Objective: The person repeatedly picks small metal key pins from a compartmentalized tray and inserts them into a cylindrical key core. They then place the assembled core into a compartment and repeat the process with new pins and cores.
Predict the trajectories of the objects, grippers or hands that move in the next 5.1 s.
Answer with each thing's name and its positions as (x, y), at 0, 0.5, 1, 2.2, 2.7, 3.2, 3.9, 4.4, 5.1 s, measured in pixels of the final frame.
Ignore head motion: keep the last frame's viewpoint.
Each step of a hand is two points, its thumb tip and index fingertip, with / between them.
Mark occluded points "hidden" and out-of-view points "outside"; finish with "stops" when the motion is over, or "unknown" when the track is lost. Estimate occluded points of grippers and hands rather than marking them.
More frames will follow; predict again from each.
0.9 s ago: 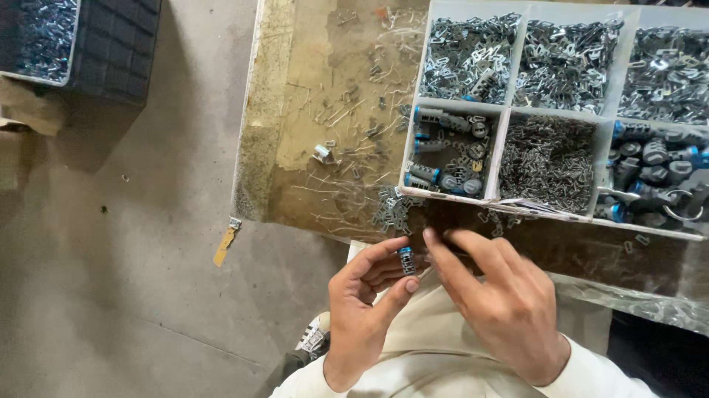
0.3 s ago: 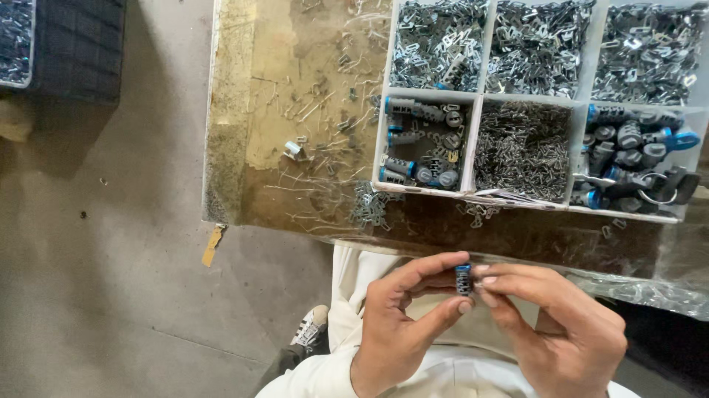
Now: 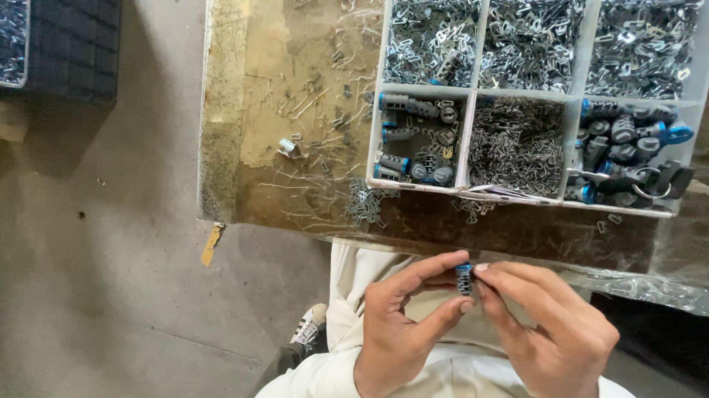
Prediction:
grey cylindrical key core with blue end: (464, 280) (472, 284) (487, 292) (498, 291) (496, 299) (446, 284) (445, 275) (478, 279) (489, 288)
small flat metal key pin: (602, 227) (602, 227) (602, 227) (513, 297) hidden hidden hidden hidden hidden
left hand: (470, 305)/(461, 254) (475, 310)/(471, 257) (492, 320)/(487, 268) (502, 318)/(499, 265) (478, 332)/(486, 295) (443, 317)/(441, 271) (452, 302)/(443, 256) (483, 308)/(475, 259) (488, 314)/(486, 264)
right hand: (487, 285)/(494, 267) (488, 296)/(494, 278) (573, 287)/(577, 270) (523, 306)/(533, 291) (485, 285)/(485, 267) unknown

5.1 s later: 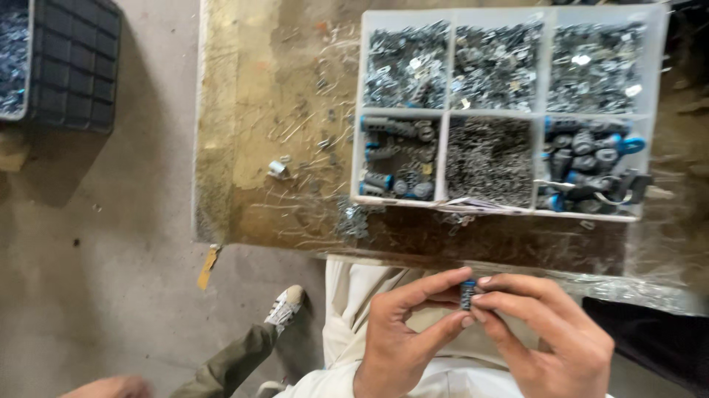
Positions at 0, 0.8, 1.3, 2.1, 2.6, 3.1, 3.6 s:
grey cylindrical key core with blue end: (468, 294) (360, 265) (389, 274) (445, 284) (453, 298) (462, 311) (464, 299)
black-headed keys on a ring: (606, 190) (606, 190) (606, 190) (606, 190) (606, 190) (606, 190) (686, 277)
left hand: (468, 320)/(464, 271) (373, 288)/(358, 247) (397, 298)/(385, 253) (445, 308)/(444, 258) (455, 308)/(464, 280) (451, 308)/(460, 293) (451, 303)/(461, 287)
right hand: (480, 307)/(486, 292) (393, 272)/(376, 239) (407, 279)/(411, 261) (469, 289)/(468, 265) (473, 310)/(475, 285) (486, 319)/(481, 290) (613, 265)/(619, 244)

